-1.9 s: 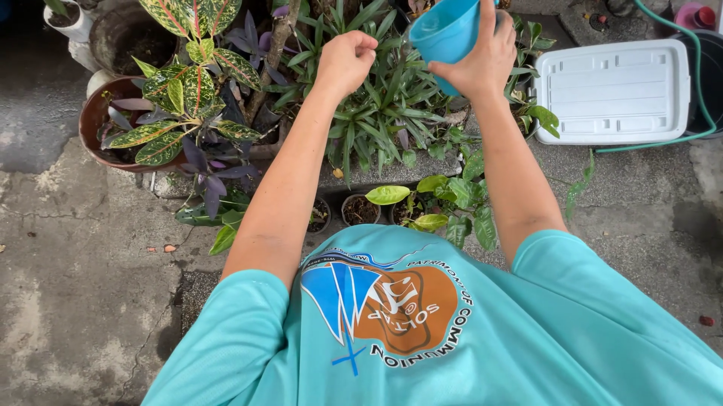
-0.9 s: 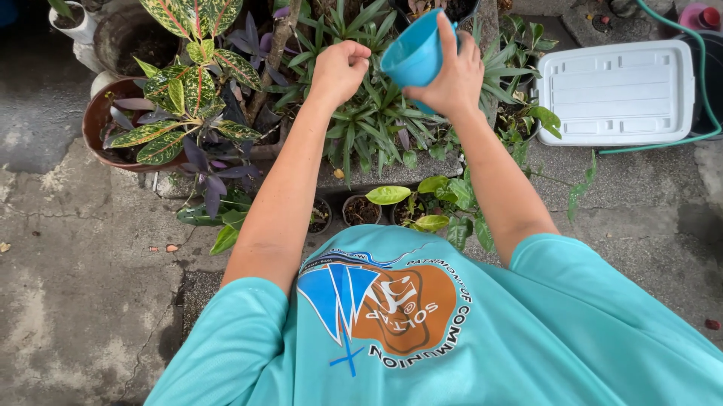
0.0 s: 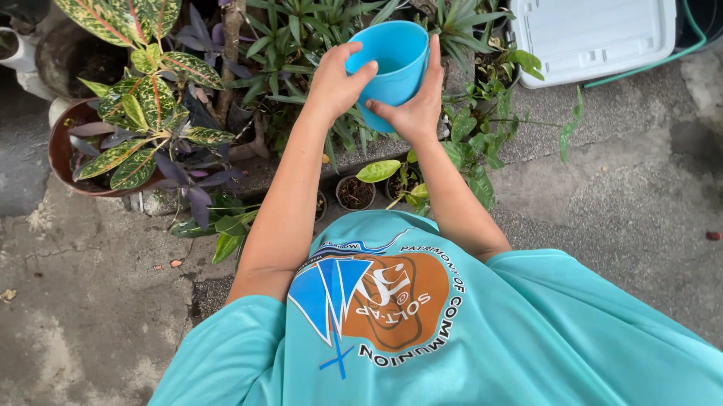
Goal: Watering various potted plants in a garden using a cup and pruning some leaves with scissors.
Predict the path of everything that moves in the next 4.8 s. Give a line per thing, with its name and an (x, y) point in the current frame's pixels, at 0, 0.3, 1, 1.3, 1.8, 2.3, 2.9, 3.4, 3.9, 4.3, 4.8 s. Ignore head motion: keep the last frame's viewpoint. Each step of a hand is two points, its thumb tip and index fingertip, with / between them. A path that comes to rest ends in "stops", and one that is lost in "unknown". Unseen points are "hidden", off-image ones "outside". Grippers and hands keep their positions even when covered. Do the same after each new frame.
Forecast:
blue plastic cup: (389, 70) (399, 74) (412, 68) (403, 59) (424, 37) (391, 24) outside (414, 28) outside (412, 30) (340, 131)
left hand: (372, 65)/(356, 43) (385, 75)/(375, 64) (400, 107)/(388, 91) (395, 101)/(379, 83) (371, 47)/(361, 9) (310, 43)/(304, 26) (307, 45)/(303, 29) (334, 29)/(331, 13) (310, 38)/(305, 20) (284, 71)/(277, 56) (284, 150)/(270, 126)
right hand: (369, 102)/(439, 37) (379, 110)/(456, 49) (386, 118)/(477, 51) (378, 122)/(477, 39) (409, 83)/outside (390, 63)/outside (421, 28)/outside (412, 67)/outside (409, 14)/outside (387, 60)/outside (330, 164)/(384, 88)

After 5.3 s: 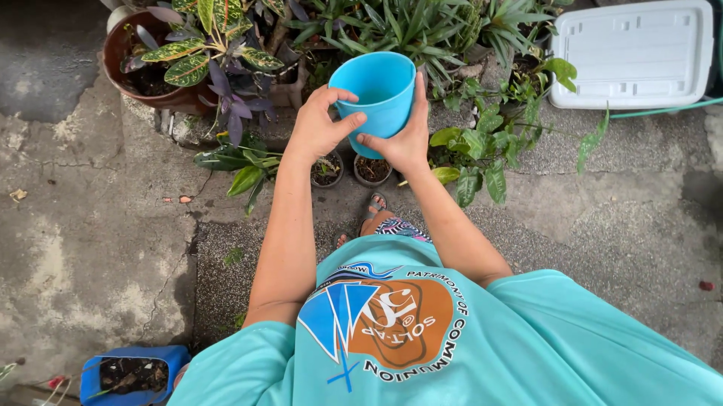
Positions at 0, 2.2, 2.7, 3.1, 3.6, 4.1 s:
blue plastic cup: (374, 99) hidden outside (484, 19) outside (517, 4)
left hand: (362, 115)/(351, 99) outside (455, 13)/outside (412, 40)/(409, 29) (399, 20)/(398, 11) (430, 4)/outside

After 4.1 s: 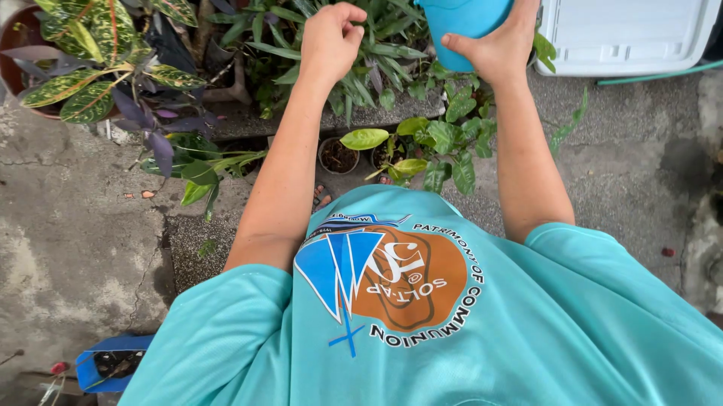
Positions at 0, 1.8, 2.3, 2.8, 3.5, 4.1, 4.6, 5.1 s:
blue plastic cup: (464, 25) hidden hidden outside (361, 146) (322, 304) outside outside
left hand: (358, 28)/(360, 14) (382, 14)/outside (372, 26)/(371, 10) (389, 40)/(382, 15) (378, 176)/(362, 173) (337, 335)/(327, 333) outside outside

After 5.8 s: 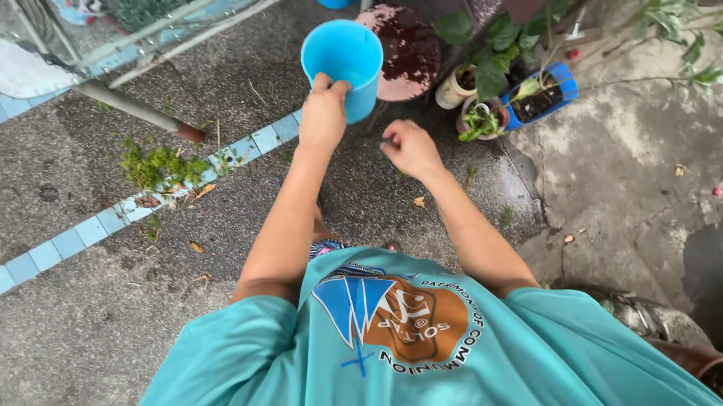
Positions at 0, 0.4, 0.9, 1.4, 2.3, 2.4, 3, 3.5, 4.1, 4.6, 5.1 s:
blue plastic cup: (342, 65) outside outside outside outside outside outside outside outside hidden hidden
blue-handled scissors: hidden outside outside outside outside outside (236, 48) (271, 77) (428, 147) (538, 354) outside
left hand: (340, 102)/(349, 91) (264, 9)/outside outside (236, 51)/(236, 36) (244, 92)/(247, 84) (243, 87)/(247, 79) (241, 65)/(240, 68) (279, 95)/(280, 94) (409, 154)/(413, 150) (522, 338)/(529, 305) outside
right hand: (384, 146)/(390, 137) (281, 100)/(277, 83) (225, 39)/(220, 12) (222, 42)/(216, 12) (214, 19)/(221, 3) (220, 26)/(224, 8) (254, 84)/(248, 66) (275, 117)/(272, 103) (413, 183)/(414, 180) (507, 358)/(515, 363) outside

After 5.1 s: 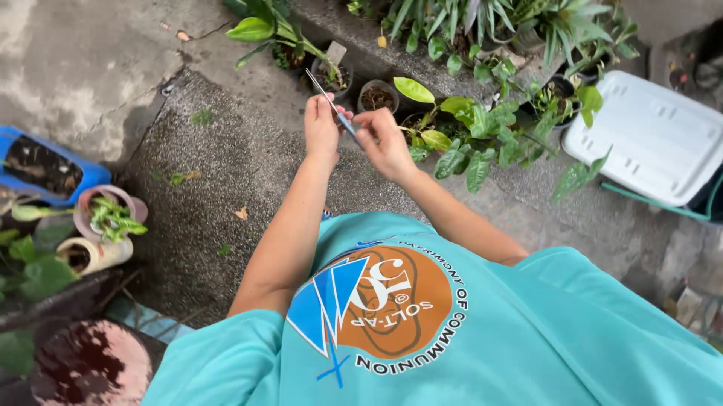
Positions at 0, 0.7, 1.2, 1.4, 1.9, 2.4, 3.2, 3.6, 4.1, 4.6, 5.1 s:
blue-handled scissors: (337, 111) (331, 43) (370, 44) (384, 50) (380, 29) (372, 40) (376, 46) (379, 51) (366, 42) outside outside
small yellow leaf: (382, 42) (382, 42) (382, 42) (382, 42) (382, 42) (362, 51) (289, 149) stops
left hand: (322, 97)/(333, 97) (330, 36)/(341, 44) (360, 62)/(356, 53) (368, 65)/(366, 59) (364, 57)/(364, 54) (353, 72)/(354, 66) (362, 56)/(366, 50) (362, 52)/(367, 45) (354, 39)/(358, 41) (341, 22)/(345, 16) outside
right hand: (356, 138)/(357, 124) (333, 90)/(341, 65) (369, 79)/(378, 78) (381, 75)/(391, 78) (377, 53)/(393, 57) (378, 63)/(383, 60) (340, 110)/(340, 104) (379, 83)/(382, 82) (370, 76)/(373, 72) (370, 32)/(375, 19) outside

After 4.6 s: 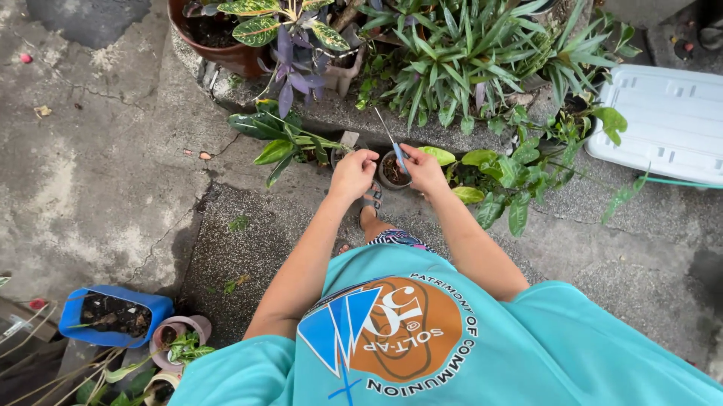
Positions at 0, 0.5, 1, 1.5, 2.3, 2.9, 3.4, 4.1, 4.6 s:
blue-handled scissors: (395, 147) (377, 66) (365, 43) (352, 78) (359, 65) (369, 50) (366, 51) (369, 59) (363, 43)
left hand: (373, 164)/(374, 156) (376, 99)/(375, 91) (372, 84)/(371, 79) (362, 87)/(362, 83) (362, 89)/(362, 86) (363, 88)/(363, 85) (361, 88)/(361, 85) (363, 89)/(362, 86) (367, 90)/(366, 86)
right hand: (398, 159)/(398, 144) (379, 67)/(383, 63) (367, 42)/(371, 45) (353, 80)/(354, 71) (361, 69)/(363, 63) (375, 55)/(378, 40) (373, 54)/(375, 47) (373, 63)/(379, 57) (371, 52)/(373, 34)

